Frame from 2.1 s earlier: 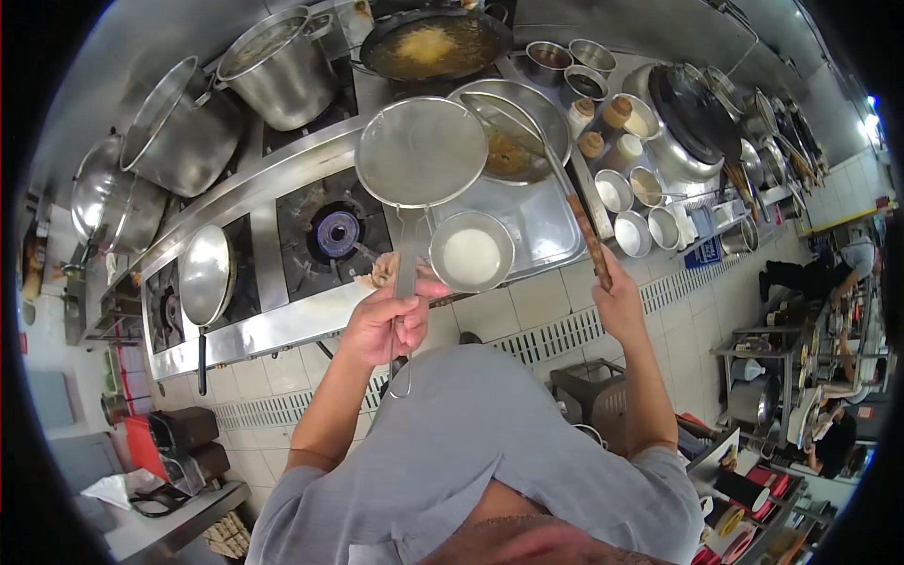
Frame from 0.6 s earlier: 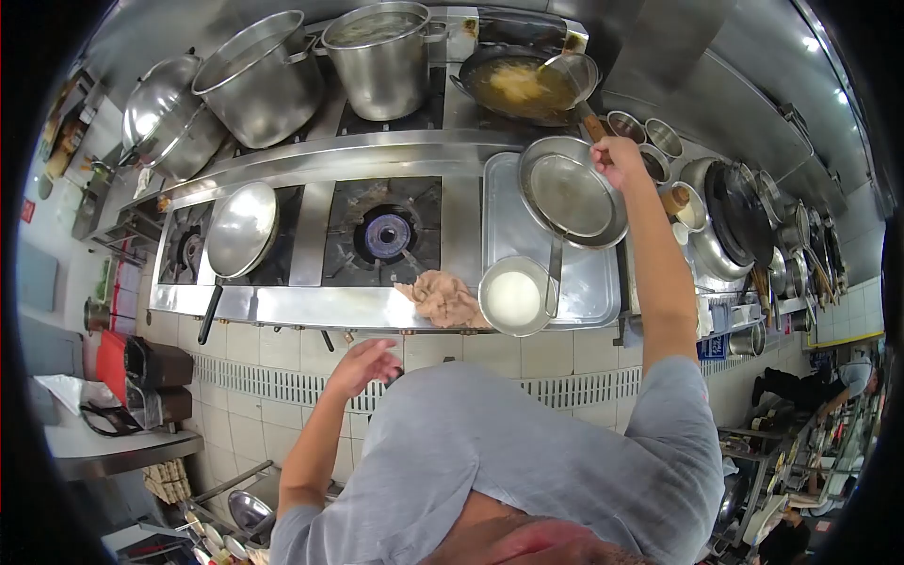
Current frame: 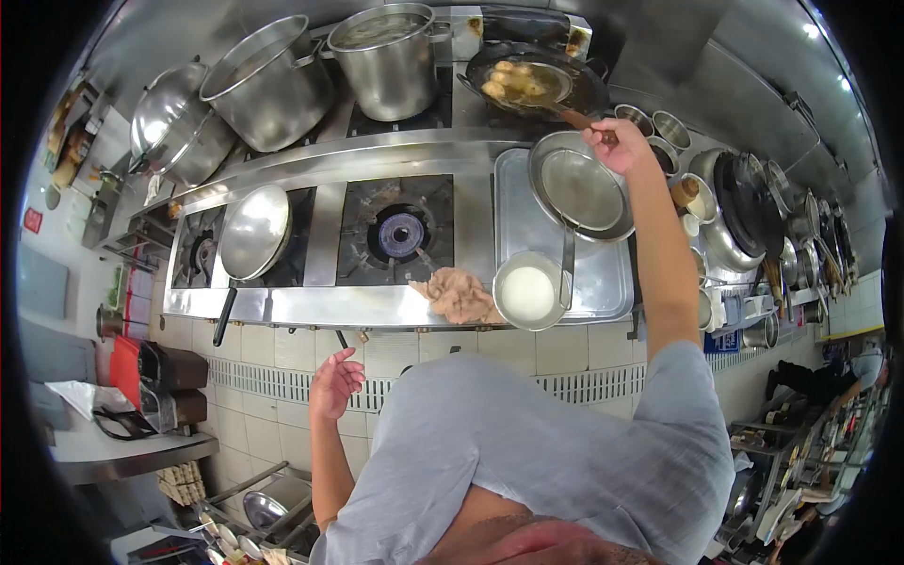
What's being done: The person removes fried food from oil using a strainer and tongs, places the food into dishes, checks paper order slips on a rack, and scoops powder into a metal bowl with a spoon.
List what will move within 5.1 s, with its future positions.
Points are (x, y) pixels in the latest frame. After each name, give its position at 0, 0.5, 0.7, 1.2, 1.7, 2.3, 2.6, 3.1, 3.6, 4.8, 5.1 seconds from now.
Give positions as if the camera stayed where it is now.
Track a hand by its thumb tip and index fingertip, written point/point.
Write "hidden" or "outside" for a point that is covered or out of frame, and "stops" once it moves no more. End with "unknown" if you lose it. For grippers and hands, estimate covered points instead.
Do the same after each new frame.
left hand: (330, 356)/(352, 352) (322, 363)/(343, 356) (318, 374)/(339, 364) (317, 373)/(338, 364) (318, 374)/(337, 365) (324, 364)/(343, 357) (339, 352)/(359, 346) (329, 531)/(395, 542) (260, 513)/(279, 538) (520, 370)/(524, 366) (548, 342)/(552, 336)
right hand: (594, 123)/(593, 124) (598, 128)/(601, 130) (602, 128)/(607, 130) (588, 120)/(589, 124) (580, 119)/(581, 122) (577, 122)/(571, 124) (586, 116)/(567, 124) (669, 279)/(641, 273) (465, 507)/(461, 499) (375, 514)/(372, 513) (374, 509)/(370, 508)

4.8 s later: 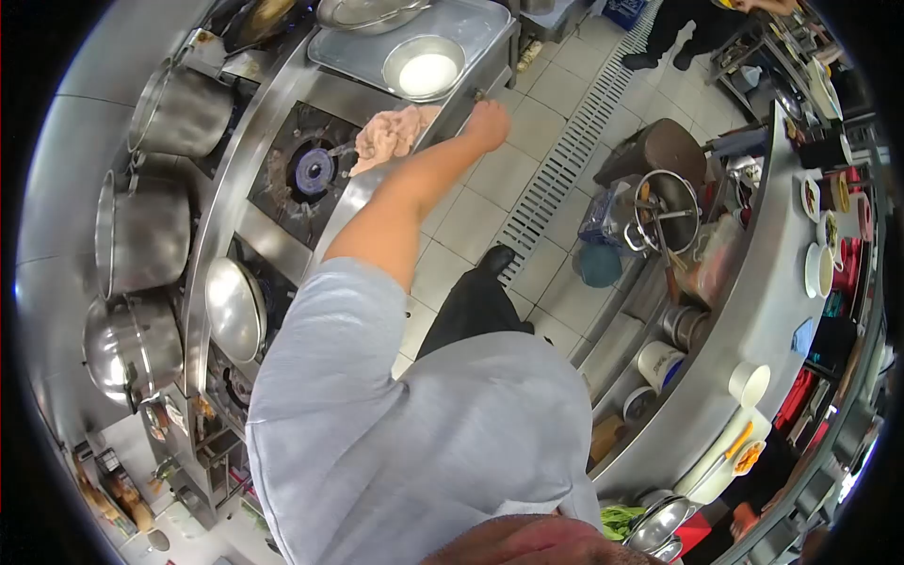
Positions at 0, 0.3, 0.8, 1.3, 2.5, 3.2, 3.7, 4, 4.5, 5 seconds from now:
white paper bowl: (749, 383) (749, 383) (749, 383) (749, 383) (749, 383) (749, 383) (749, 383) (749, 383) (749, 383) (763, 352)
left hand: (497, 126)/(497, 122) (494, 99)/(492, 93) (491, 99)/(488, 94) (505, 119)/(503, 113) (630, 530)/(637, 533) (715, 467)/(712, 466) (711, 465)/(717, 461) (688, 468)/(694, 461) (667, 444)/(666, 435) (670, 358)/(671, 349)
right hand: (567, 383)/(564, 386) (560, 379)/(557, 384) (552, 374)/(549, 379) (546, 370)/(544, 374) (635, 523)/(643, 501) outside outside (652, 537)/(651, 536) (689, 453)/(695, 450) (746, 368)/(749, 368)

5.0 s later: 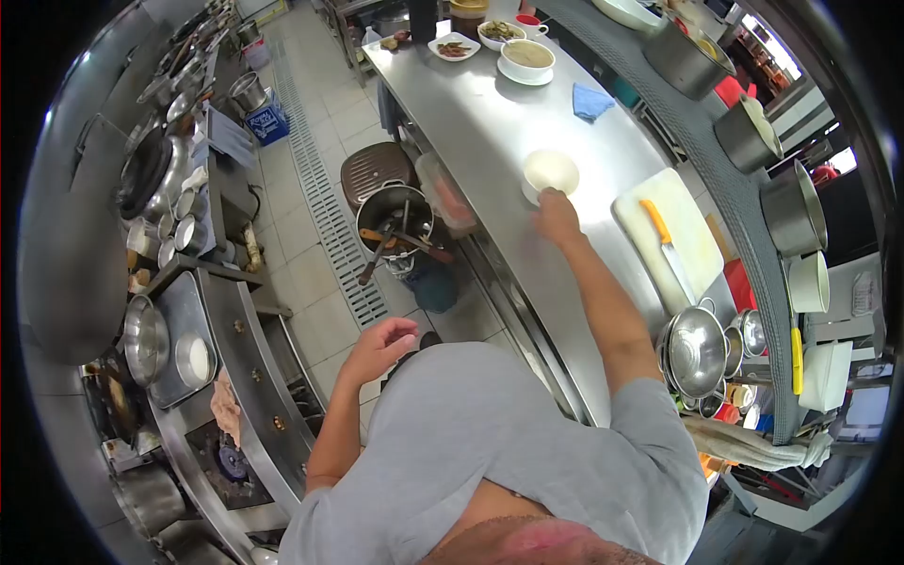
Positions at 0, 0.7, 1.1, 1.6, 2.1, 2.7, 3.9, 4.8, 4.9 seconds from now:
white paper bowl: (549, 175) (487, 145) stops
blue cloth: (590, 102) (590, 102) (590, 102) (559, 94) (406, 90) (454, 100) stops
left hand: (412, 340)/(415, 329) (371, 329)/(367, 311) (404, 318)/(398, 303) (398, 308)/(395, 306) (385, 289)/(381, 289) (374, 354)/(368, 359) (353, 445)/(350, 436) (207, 430)/(205, 420) (204, 446)/(201, 434)
right hand: (539, 213)/(544, 207) (454, 213)/(456, 207) (510, 134)/(514, 125) (563, 110)/(562, 104) (425, 96)/(418, 93) (474, 101)/(473, 98) (358, 365)/(355, 363) (114, 345)/(115, 338) (106, 375)/(100, 357)

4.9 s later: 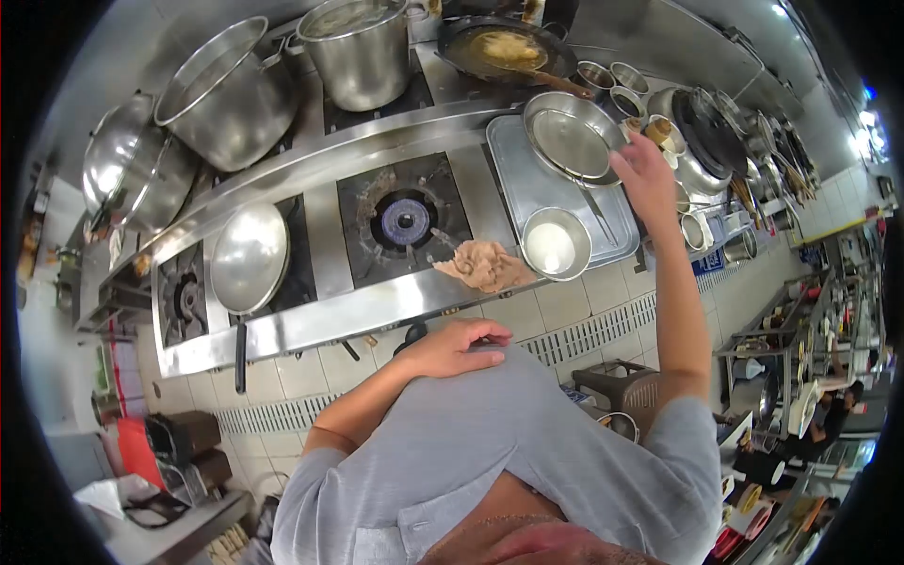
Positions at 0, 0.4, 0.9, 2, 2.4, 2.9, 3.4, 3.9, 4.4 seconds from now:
left hand: (500, 362)/(507, 337) (442, 332)/(453, 308) (445, 311)/(453, 290) (437, 314)/(443, 306) (415, 341)/(426, 330) outside unknown
right hand: (617, 154)/(633, 137) (556, 92)/(564, 81) (560, 87)/(567, 89) (534, 113)/(551, 92) (466, 295)/(469, 272) (472, 399)/(478, 382) (500, 482)/(503, 472) (457, 526)/(456, 521) (448, 548)/(454, 540)

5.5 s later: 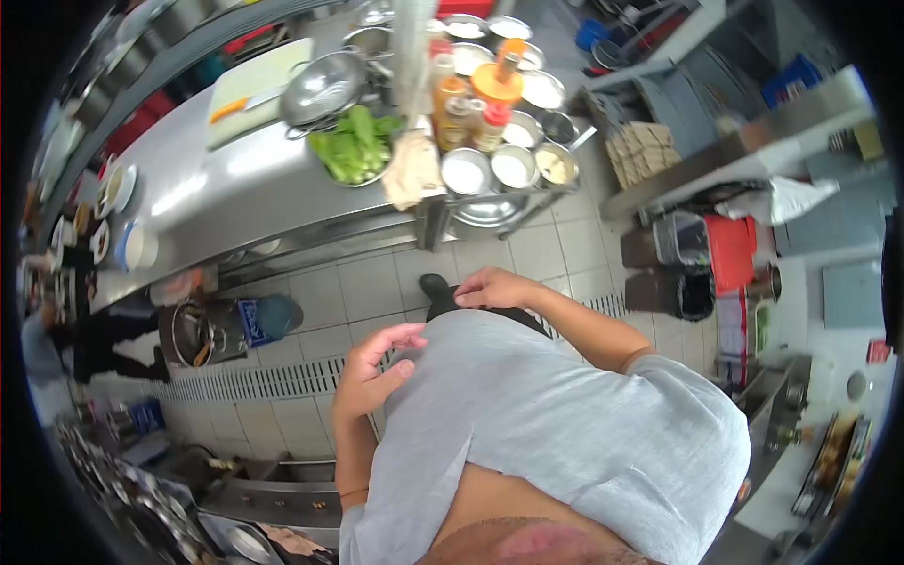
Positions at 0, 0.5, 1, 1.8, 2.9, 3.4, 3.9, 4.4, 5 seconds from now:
left hand: (412, 363)/(416, 327) (654, 269)/(654, 256) (696, 174)/(692, 168) outside/(600, 2) outside outside outside outside unknown
right hand: (458, 298)/(459, 301) (639, 285)/(636, 282) (660, 171)/(654, 167) (603, 37)/(600, 39) outside outside (280, 37)/(282, 37) (206, 66)/(208, 70) (206, 74)/(208, 77)

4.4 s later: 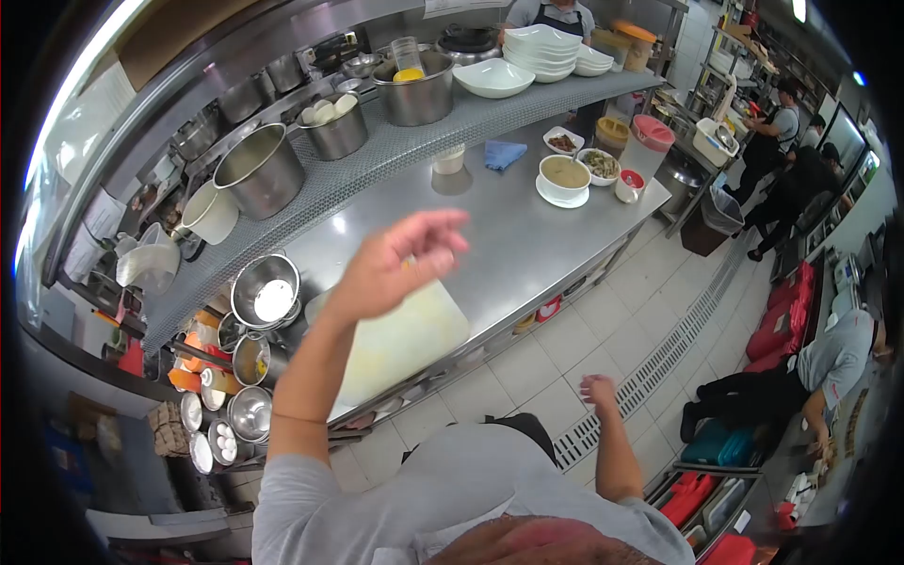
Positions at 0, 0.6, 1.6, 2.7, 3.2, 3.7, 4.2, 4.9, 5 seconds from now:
paper order slip: (446, 6) (446, 6) (234, 96) (183, 121) stops
paper order slip: (487, 3) (487, 3) hidden (227, 92) (219, 85) stops
bunch of paper order slips: hidden hidden (92, 238) (92, 238) (92, 238) (92, 238) (91, 248) (113, 285) (127, 300)
left hand: (445, 260)/(461, 218) (435, 20)/(426, 27) (232, 125)/(241, 130) (181, 139)/(190, 142) (176, 164)/(192, 157) (92, 281)/(99, 272) (75, 278)/(81, 275) (107, 305)/(111, 290) (121, 320)/(122, 305)
right hand: (585, 378)/(583, 379) (573, 367)/(573, 371) (528, 93)/(525, 82) (242, 100)/(247, 101) (244, 115)/(250, 115) (261, 246)/(265, 239) (115, 226)/(130, 215) (135, 292)/(137, 295) (150, 310)/(152, 312)

